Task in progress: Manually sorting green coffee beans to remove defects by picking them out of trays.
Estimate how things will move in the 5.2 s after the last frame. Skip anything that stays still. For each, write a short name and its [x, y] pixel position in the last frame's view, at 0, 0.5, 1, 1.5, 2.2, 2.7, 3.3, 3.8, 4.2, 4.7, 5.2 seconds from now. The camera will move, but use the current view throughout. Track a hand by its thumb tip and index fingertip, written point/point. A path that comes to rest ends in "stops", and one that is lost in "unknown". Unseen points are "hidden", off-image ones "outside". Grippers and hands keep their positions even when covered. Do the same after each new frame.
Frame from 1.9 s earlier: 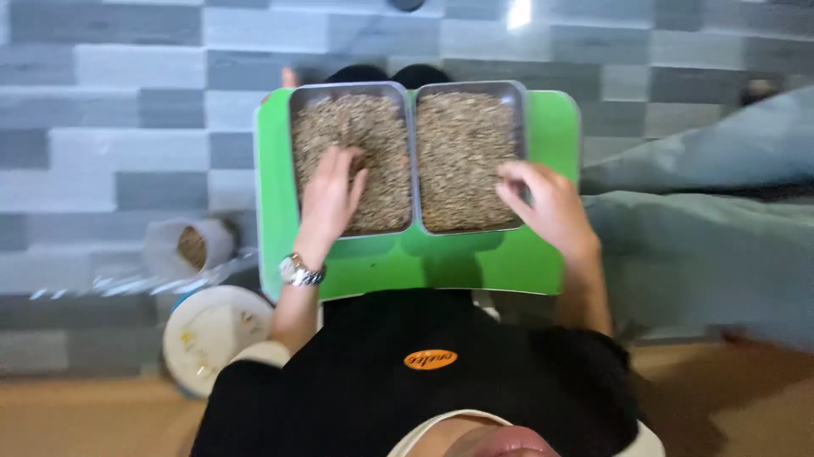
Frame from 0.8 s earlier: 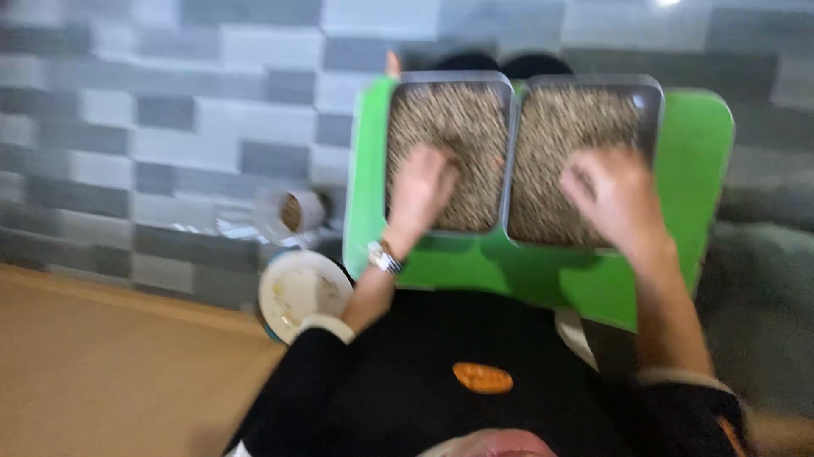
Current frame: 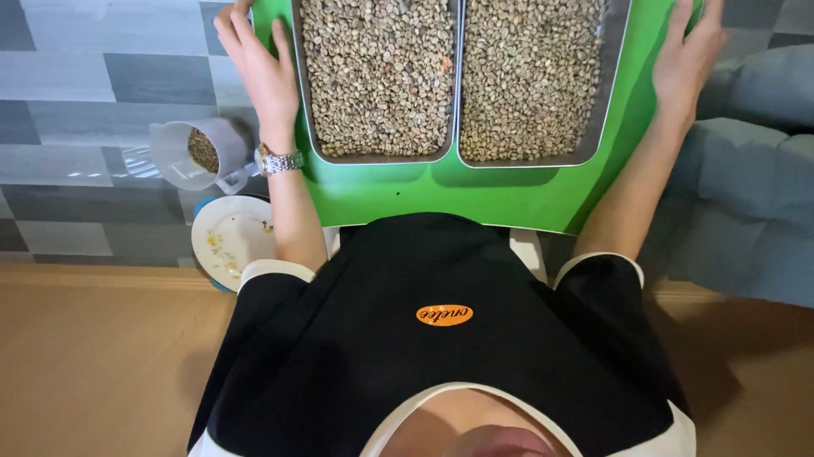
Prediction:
left hand: [281, 25]/outside [279, 15]/outside [282, 20]/outside [372, 14]/outside [392, 11]/[388, 7] [395, 17]/[393, 14] [422, 17]/[411, 20] [475, 53]/[465, 59] [489, 54]/[474, 54] [419, 13]/[413, 2] [388, 21]/outside
right hand: [682, 5]/outside outside [685, 1]/outside outside [692, 6]/outside outside [483, 46]/[489, 51] [494, 48]/[494, 54] [486, 64]/[492, 53] [492, 48]/[494, 51] [492, 49]/[495, 56]

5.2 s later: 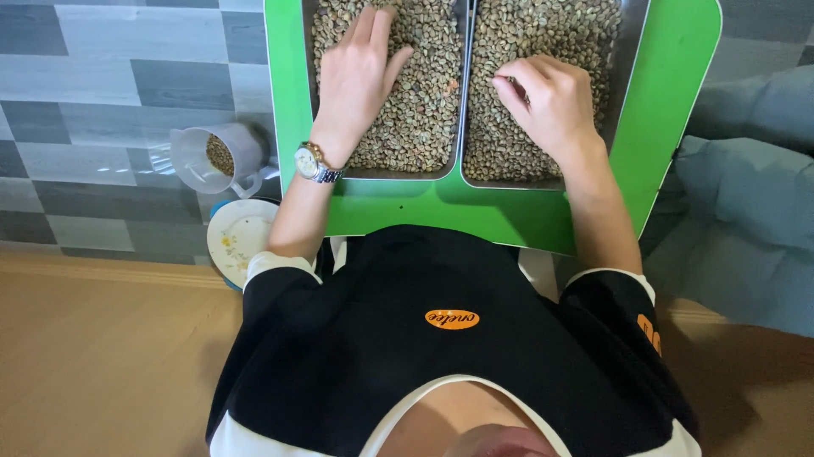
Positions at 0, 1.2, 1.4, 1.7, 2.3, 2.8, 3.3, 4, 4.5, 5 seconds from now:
green coffee bean: hidden hidden hidden [436, 45] [496, 84] hidden hidden hidden hidden hidden
left hand: [404, 43]/[386, 11] [420, 40]/[416, 27] [424, 41]/[419, 30] [435, 45]/[427, 40] [485, 81]/[485, 82] [318, 31]/[304, 28] [292, 29]/[279, 43] [298, 20]/[288, 33] [295, 26]/[287, 36] [361, 34]/[354, 18]
right hand: [503, 71]/[506, 78] [504, 72]/[508, 77] [503, 73]/[506, 78] [502, 75]/[508, 79] [495, 92]/[503, 87] [502, 82]/[512, 83] [502, 82]/[514, 84] [510, 90]/[523, 94] [516, 84]/[526, 86] [515, 85]/[522, 88]

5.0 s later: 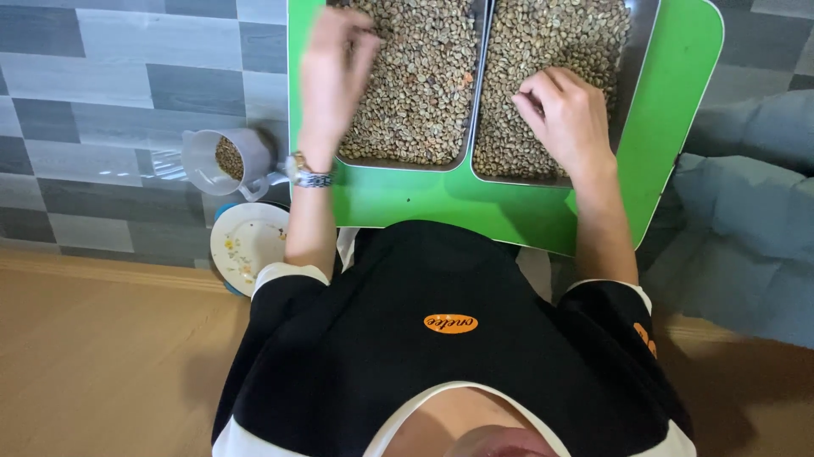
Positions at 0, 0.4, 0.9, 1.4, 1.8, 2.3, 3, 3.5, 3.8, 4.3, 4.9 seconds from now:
green coffee bean: hidden hidden hidden hidden hidden hidden hidden hidden hidden [427, 89] [457, 95]
left hand: [372, 36]/[367, 20] [418, 41]/[415, 30] [420, 41]/[419, 36] [410, 53]/[420, 48] [486, 102]/[495, 103] [485, 124]/[494, 124] [484, 157]/[482, 132] [404, 134]/[392, 105] [413, 119]/[408, 98] [423, 95]/[426, 84] [453, 96]/[457, 93]
right hand: [523, 92]/[530, 95] [520, 93]/[527, 100] [518, 95]/[525, 99] [513, 97]/[522, 101] [500, 112]/[498, 108] [495, 127]/[495, 115] [509, 107]/[512, 103] [522, 99]/[521, 98] [512, 98]/[516, 100] [511, 100]/[516, 102] [511, 104]/[513, 110]

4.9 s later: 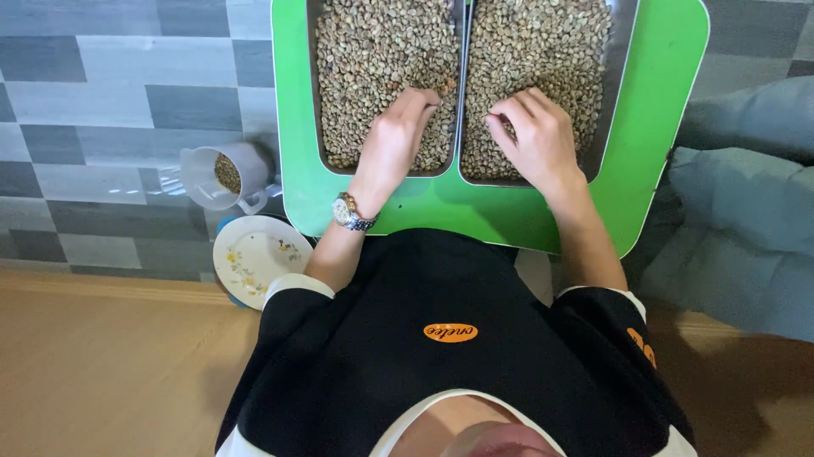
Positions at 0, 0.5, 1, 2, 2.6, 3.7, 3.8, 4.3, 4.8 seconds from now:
green coffee bean: [438, 104] [493, 112] [499, 113] hidden hidden hidden hidden hidden hidden
left hand: [433, 106]/[437, 102] [488, 111]/[494, 112] [497, 117]/[490, 124] [507, 148]/[517, 137] [428, 131]/[413, 97] [470, 112]/[472, 116] [499, 140]/[491, 139] [452, 109]/[451, 107] [407, 111]/[396, 76]
right hand: [493, 110]/[496, 115] [493, 112]/[498, 105] [507, 104]/[506, 100] [524, 120]/[512, 95] [522, 121]/[507, 102] [515, 111]/[510, 111] stops

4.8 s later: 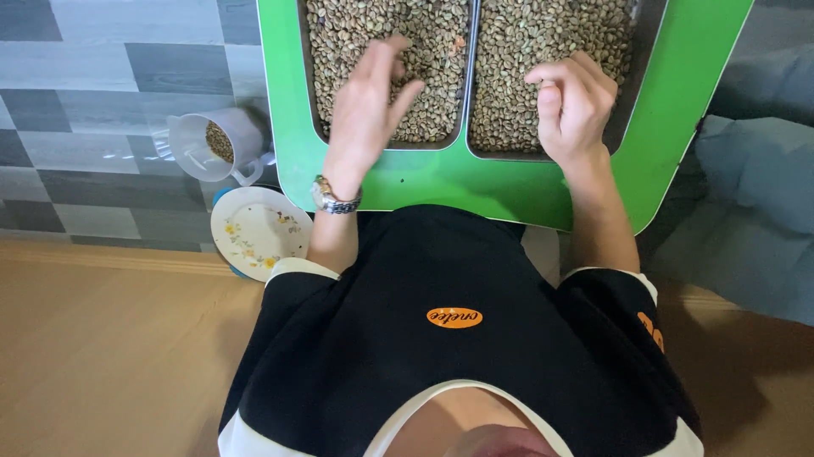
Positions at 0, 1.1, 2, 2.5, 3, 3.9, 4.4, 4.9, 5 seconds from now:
green coffee bean: hidden [437, 70] [437, 72] [447, 82] [527, 106] hidden hidden hidden hidden
green coffee bean: hidden hidden hidden hidden hidden hidden [440, 99] [483, 115] [481, 117]
left hand: [417, 81]/[405, 41] [434, 76]/[439, 63] [432, 78]/[439, 72] [434, 86]/[449, 79] [513, 119]/[522, 124] [439, 125]/[429, 93] [439, 101]/[436, 100] [485, 120]/[484, 114] [483, 124]/[484, 119]
right hand: [542, 81]/[529, 80] [538, 86]/[527, 84] [538, 93]/[520, 84] [524, 78]/[523, 88] [541, 88]/[525, 81] [536, 92]/[524, 85] [525, 80]/[524, 84] [487, 113]/[486, 105] [487, 114]/[482, 109]

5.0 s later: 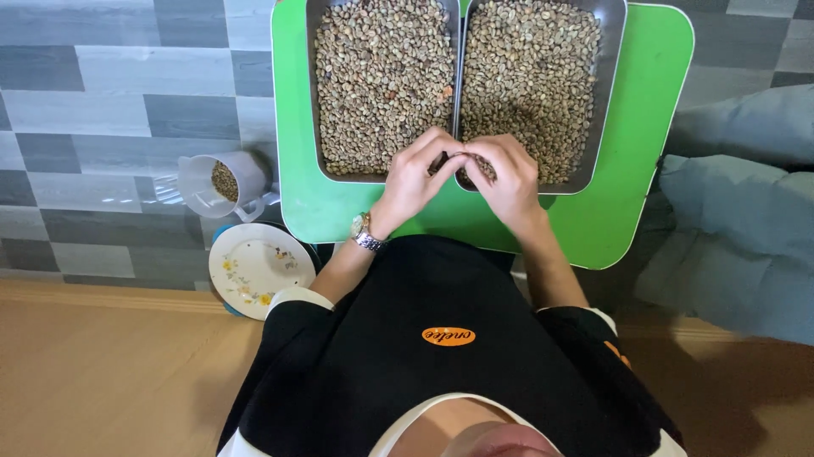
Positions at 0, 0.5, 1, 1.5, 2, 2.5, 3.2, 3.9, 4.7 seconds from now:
green coffee bean: [464, 154] [464, 149] [463, 153] [464, 159] [478, 153] [514, 142] [518, 147] [515, 142] hidden
left hand: [466, 159]/[467, 154] [461, 150]/[462, 151] [465, 154]/[458, 162] [464, 159]/[452, 171] [463, 157]/[452, 169] [387, 144]/[368, 119] [422, 144]/[429, 144] [410, 136]/[409, 122] [428, 141]/[430, 139]
right hand: [469, 151]/[465, 146] [469, 147]/[469, 148] [468, 151]/[468, 158] [468, 155]/[470, 162] [484, 149]/[482, 157] [515, 143]/[520, 143] [515, 149]/[522, 146] [513, 145]/[520, 139] [499, 149]/[505, 149]

